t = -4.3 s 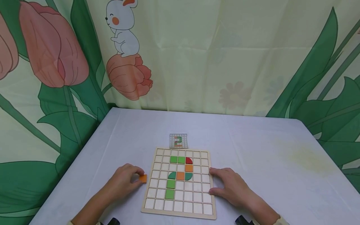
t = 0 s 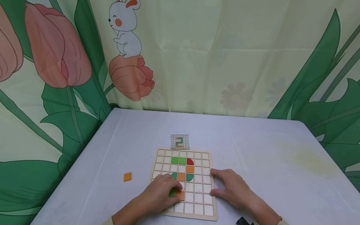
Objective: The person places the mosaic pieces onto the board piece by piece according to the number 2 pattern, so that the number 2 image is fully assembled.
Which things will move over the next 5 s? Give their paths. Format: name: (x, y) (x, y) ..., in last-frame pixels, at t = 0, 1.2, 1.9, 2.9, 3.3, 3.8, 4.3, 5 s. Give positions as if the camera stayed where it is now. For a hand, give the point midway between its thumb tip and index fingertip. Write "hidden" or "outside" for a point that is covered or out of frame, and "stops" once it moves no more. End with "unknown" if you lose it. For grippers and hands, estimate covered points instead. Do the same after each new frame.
orange square mosaic tile: (128, 177) (128, 177) (128, 177) (128, 177) (128, 176) (128, 175) (133, 173) (142, 175)
left hand: (183, 197) (151, 171) (139, 173) (132, 177) (131, 178) (131, 177) (136, 176) (146, 177)

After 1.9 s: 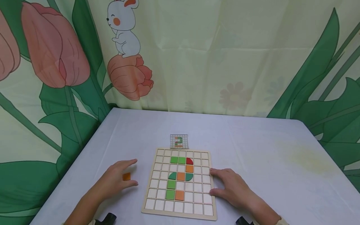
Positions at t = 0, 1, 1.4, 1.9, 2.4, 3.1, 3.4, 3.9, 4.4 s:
orange square mosaic tile: (127, 176) (127, 176) (127, 177) (127, 175) (132, 173) (141, 176) (146, 175) (154, 177) (158, 179)
left hand: (138, 173) (132, 177) (130, 178) (130, 178) (135, 176) (145, 177) (149, 176) (158, 178) (162, 181)

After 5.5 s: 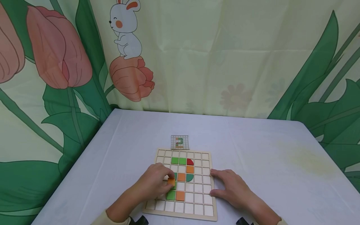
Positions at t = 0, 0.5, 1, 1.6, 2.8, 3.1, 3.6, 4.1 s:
orange square mosaic tile: (172, 182) (178, 186) (184, 190) (187, 193) (189, 196) stops
left hand: (175, 184) (182, 188) (188, 192) (191, 195) (194, 199) stops

